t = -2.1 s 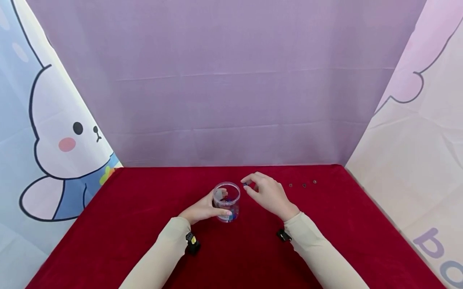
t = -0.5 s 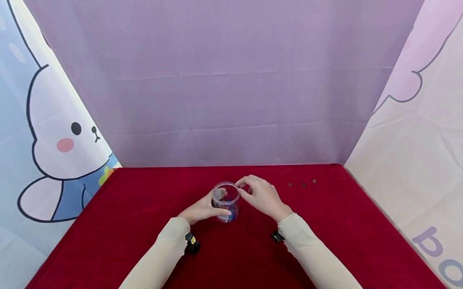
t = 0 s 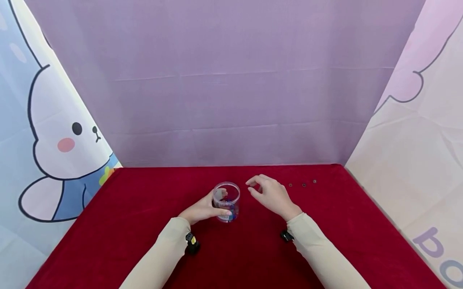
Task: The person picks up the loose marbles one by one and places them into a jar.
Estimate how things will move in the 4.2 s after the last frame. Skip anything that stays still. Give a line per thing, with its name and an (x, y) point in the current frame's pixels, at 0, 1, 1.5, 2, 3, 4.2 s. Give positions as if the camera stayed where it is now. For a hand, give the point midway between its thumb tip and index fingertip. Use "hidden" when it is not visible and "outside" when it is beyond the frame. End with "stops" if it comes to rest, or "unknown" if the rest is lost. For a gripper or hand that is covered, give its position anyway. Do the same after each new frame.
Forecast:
right hand: (246, 188) (270, 184) (279, 182) (285, 180) (288, 184) (288, 187)

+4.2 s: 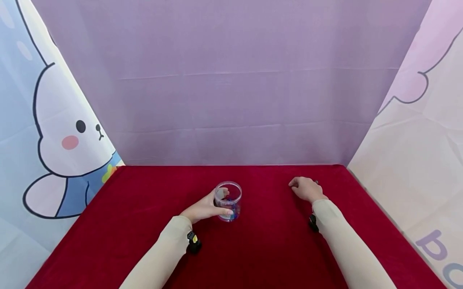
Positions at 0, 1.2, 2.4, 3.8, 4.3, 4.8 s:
small dark glass marble: (292, 186) (281, 182) (259, 180) (230, 192) hidden hidden
right hand: (290, 187) (280, 184) (257, 182) (229, 195) (229, 195) (234, 191)

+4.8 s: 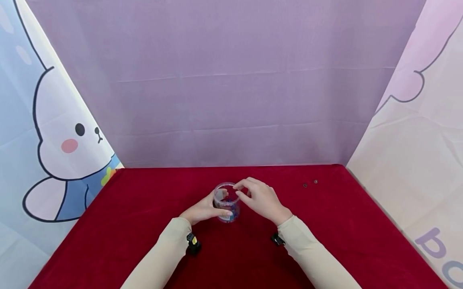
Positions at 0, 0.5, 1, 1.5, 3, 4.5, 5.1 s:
right hand: (234, 192) (243, 191) (255, 191) (271, 191) (298, 180) (302, 187) (303, 188)

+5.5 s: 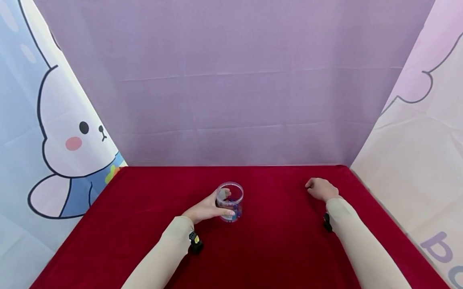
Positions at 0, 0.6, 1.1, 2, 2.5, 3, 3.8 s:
small dark green marble: (307, 188) (304, 187) (299, 185) (286, 184) (274, 182) (263, 182) (243, 186)
right hand: (307, 189) (303, 188) (298, 186) (285, 185) (273, 185) (262, 184) (241, 188)

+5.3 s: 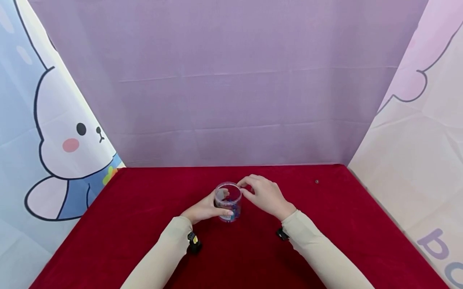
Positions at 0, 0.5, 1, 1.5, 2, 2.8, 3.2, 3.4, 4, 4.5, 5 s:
right hand: (239, 190) (253, 188) (269, 189) (287, 188) (301, 185) (314, 182) (314, 181) (314, 182) (315, 185) (317, 187) (308, 189)

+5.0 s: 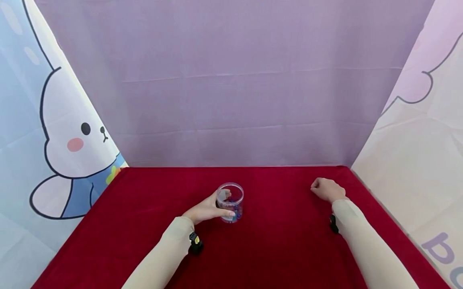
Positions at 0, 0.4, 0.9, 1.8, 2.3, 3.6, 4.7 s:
small olive glass marble: (313, 188) (307, 189) (297, 188) (274, 185) (260, 186) (235, 191) hidden
right hand: (311, 190) (306, 191) (295, 191) (273, 189) (259, 189) (234, 194) (235, 194)

